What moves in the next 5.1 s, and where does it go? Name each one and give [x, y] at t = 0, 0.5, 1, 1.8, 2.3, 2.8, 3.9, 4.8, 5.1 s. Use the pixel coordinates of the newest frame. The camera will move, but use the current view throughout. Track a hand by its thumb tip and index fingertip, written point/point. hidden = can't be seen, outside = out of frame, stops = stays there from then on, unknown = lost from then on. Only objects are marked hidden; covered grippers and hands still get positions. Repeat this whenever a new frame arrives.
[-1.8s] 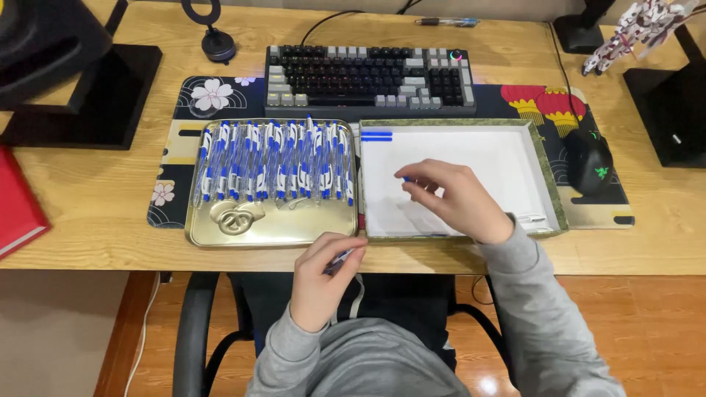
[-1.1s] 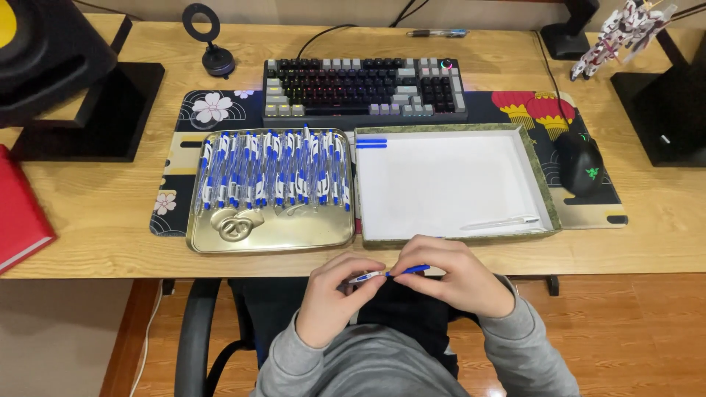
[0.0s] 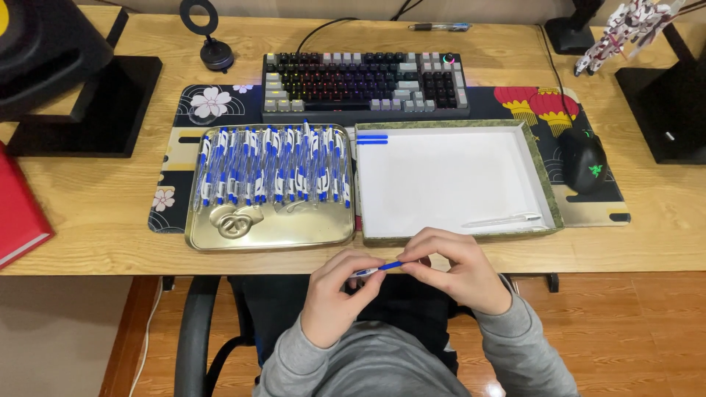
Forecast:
blue and white click pen: [363, 273] [365, 273] [351, 263] [333, 267] [338, 275] [296, 255] [340, 176] stops
blue pen plunger: [390, 266] [371, 258] [355, 251] [307, 233] [317, 242] [306, 215] hidden hidden hidden
left hand: [382, 273]/[384, 265] [381, 273]/[381, 263] [361, 262]/[357, 252] [301, 235]/[322, 250] [311, 242]/[332, 258] [297, 239]/[305, 214] [333, 177]/[350, 166] [398, 235]/[398, 213] [387, 234]/[391, 240]
right hand: [403, 268]/[401, 263] [394, 278]/[380, 263] [403, 277]/[387, 258] [382, 289]/[381, 285] [379, 279]/[388, 284] [381, 284]/[384, 288] [376, 287]/[383, 292] [447, 331]/[439, 334] [475, 222]/[471, 214]

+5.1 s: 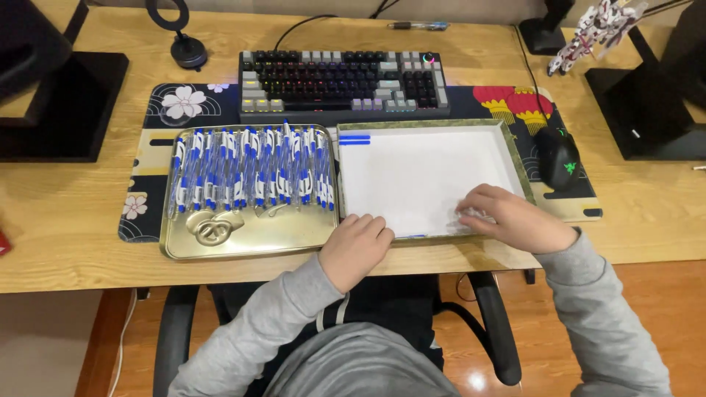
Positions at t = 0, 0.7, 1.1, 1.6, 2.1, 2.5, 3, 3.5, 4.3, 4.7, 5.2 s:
blue ink refill: [413, 237] [413, 237] [382, 237] [388, 226] [395, 202] [409, 208] [396, 215] [449, 200] [494, 228] [581, 141] [572, 141]
blue and white click pen: hidden hidden hidden hidden hidden hidden hidden hidden [241, 195] [236, 211] [322, 269]
blue pen plunger: hidden hidden hidden hidden hidden hidden hidden hidden hidden [195, 239] [286, 234]
left hand: [374, 237]/[378, 244] [382, 247]/[365, 242] [383, 247]/[366, 240] [382, 251]/[379, 226] [384, 247]/[379, 239] [387, 246]/[371, 244] [387, 247]/[369, 244] [308, 207]/[302, 194] [247, 199]/[240, 190] [206, 234]/[199, 231] [294, 245]/[291, 228]
right hand: [462, 222]/[457, 214] [419, 224]/[414, 215] [385, 234]/[388, 231] [394, 228]/[396, 228] [397, 203]/[396, 214] [415, 212]/[415, 220] [401, 219]/[397, 223] [446, 205]/[448, 205] [484, 230]/[486, 231] [575, 151]/[558, 157] [567, 153]/[556, 161]

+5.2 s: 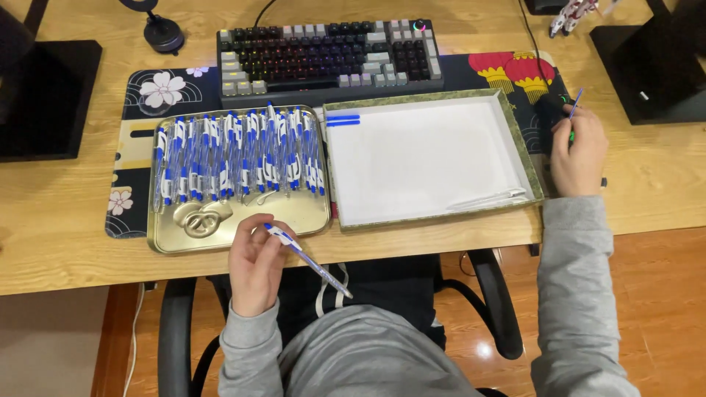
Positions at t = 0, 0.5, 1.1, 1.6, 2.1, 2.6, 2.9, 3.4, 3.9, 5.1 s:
blue ink refill: [574, 110] [582, 107] [380, 292] [385, 280] [400, 260] [406, 261] [432, 252] [482, 101] [345, 136] [376, 201]
blue and white click pen: [308, 260] [323, 258] [335, 259] [330, 253] [347, 273] [363, 274] [372, 276] [355, 267] [353, 269] [345, 266]
blue pen plunger: [268, 226] [275, 236] [312, 258] [306, 249] [338, 275] [380, 265] [394, 265] [474, 114] [339, 129] [339, 123]
left hand: [277, 237]/[273, 219] [291, 246]/[288, 214] [332, 260]/[335, 250] [328, 256]/[329, 238] [357, 277]/[350, 263] [374, 276]/[366, 268] [373, 281]/[377, 269] [359, 267]/[361, 250] [360, 267]/[361, 250] [333, 257]/[326, 230]
right hand: [569, 123]/[557, 132] [576, 119]/[563, 126] [356, 286]/[349, 279] [364, 272]/[354, 266] [383, 268]/[366, 271] [372, 269]/[365, 264] [399, 261]/[391, 263] [482, 109]/[485, 106] [355, 138]/[355, 132] [360, 203]/[354, 200]

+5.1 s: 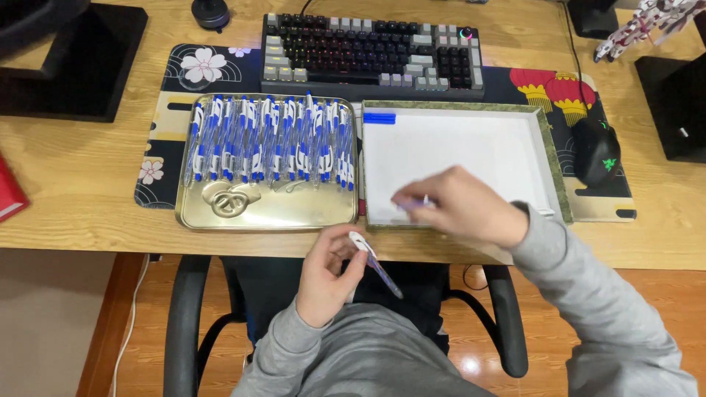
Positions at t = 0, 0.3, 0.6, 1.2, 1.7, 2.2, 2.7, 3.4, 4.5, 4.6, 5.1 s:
blue ink refill: [415, 204] [427, 245] [444, 214] [475, 179] [549, 103] [530, 106] [540, 112] [560, 123] [507, 181] [508, 184] [517, 180]
blue and white click pen: [375, 265] [368, 232] [402, 223] [443, 157] [546, 92] [542, 103] [552, 93] [541, 99] [515, 206] [519, 209] [528, 215]
blue ink refill: hidden hidden hidden [393, 201] [418, 223] [414, 217] [415, 205] [419, 225] stops
small metal pen spring: hidden hidden hidden [415, 179] hidden hidden hidden [537, 128] stops
left hand: [364, 254]/[360, 227] [325, 228]/[332, 217] [359, 244]/[366, 235] [361, 236]/[366, 227] [386, 229]/[386, 224] [382, 221]/[383, 215] [414, 232]/[410, 206] [407, 242]/[407, 216] [386, 246]/[390, 224] stops
right hand: [399, 204]/[391, 200] [403, 249]/[386, 221] [393, 224]/[383, 214] [429, 183]/[410, 166] [528, 105]/[558, 129] [534, 124]/[559, 133] [525, 127]/[558, 95] [551, 131]/[548, 137] [498, 205]/[496, 201] [501, 210]/[502, 204] [503, 213]/[501, 204]

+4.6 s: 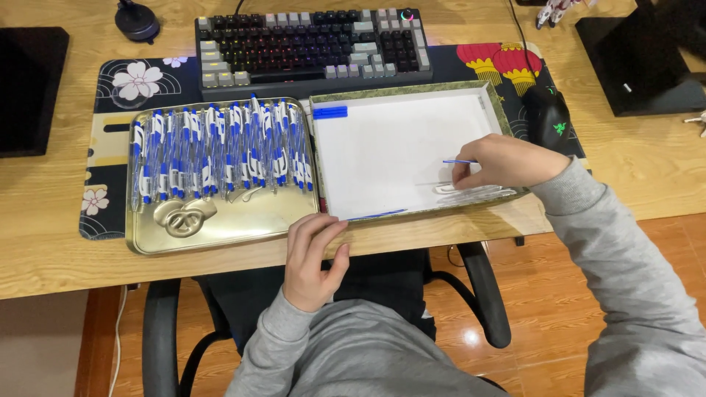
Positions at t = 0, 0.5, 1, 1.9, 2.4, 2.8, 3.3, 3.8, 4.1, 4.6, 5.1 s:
blue ink refill: [461, 162] [469, 157] [561, 71] [550, 89] [475, 212] [486, 227] [479, 227] [461, 253] [454, 264] [386, 288] [405, 255]
blue and white click pen: hidden hidden hidden [192, 176] [344, 219] [416, 244] [415, 243] [398, 264] [358, 256] [327, 250] [347, 265]
blue pen plunger: hidden hidden hidden hidden [387, 191] [476, 223] [470, 224] [416, 252] [368, 243] [308, 239] [342, 263]
left hand: [345, 244]/[346, 221] [342, 241]/[343, 220] [234, 191]/[200, 170] [194, 198]/[186, 181] [302, 254]/[300, 238] [411, 383]/[413, 387] outside/[445, 392] [382, 278]/[390, 244] [354, 269]/[356, 252] [327, 260]/[320, 245] [355, 270]/[354, 257]
right hand: [458, 189]/[459, 183] [459, 192]/[458, 183] [558, 67]/[553, 73] [543, 90]/[541, 84] [442, 208]/[419, 185] [441, 228]/[432, 232] [434, 227]/[425, 233] [443, 254]/[400, 243] [444, 252]/[407, 252] [357, 276]/[345, 267] [382, 259]/[357, 269]

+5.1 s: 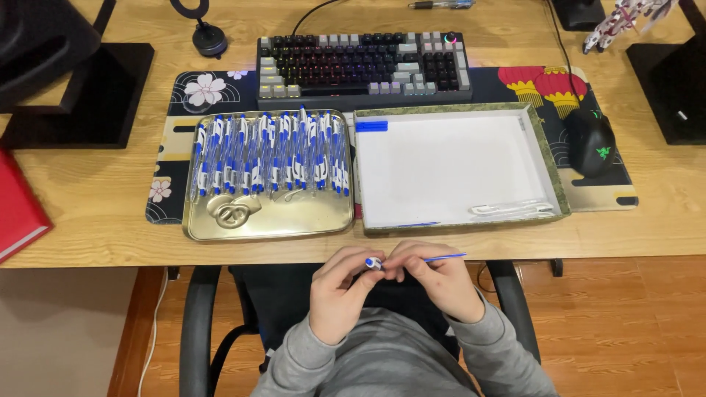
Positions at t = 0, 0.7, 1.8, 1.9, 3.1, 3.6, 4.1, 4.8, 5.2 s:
blue ink refill: [430, 259] [430, 257] [428, 271] [428, 272] [367, 140] [363, 139] [378, 130] [438, 163] [476, 149]
blue and white click pen: [374, 265] [355, 260] [373, 273] [374, 275] [356, 264] [358, 263] [360, 262] [399, 208] [419, 174]
blue pen plunger: [370, 262] [349, 248] [385, 266] [382, 251] [358, 135] [354, 135] [361, 135] stops
left hand: [381, 270]/[381, 258] [378, 265]/[379, 264] [384, 274]/[387, 261] [387, 275]/[390, 258] [357, 252]/[379, 255] [360, 255]/[381, 257] [361, 260]/[379, 261] [356, 204]/[355, 195] [386, 204]/[383, 190]
right hand: [408, 260]/[384, 269] [430, 243]/[401, 265] [391, 274]/[389, 254] [390, 270]/[385, 260] [382, 142]/[379, 132] [376, 138]/[371, 128] [373, 126]/[379, 120] [435, 146]/[414, 150] [423, 176]/[418, 162]

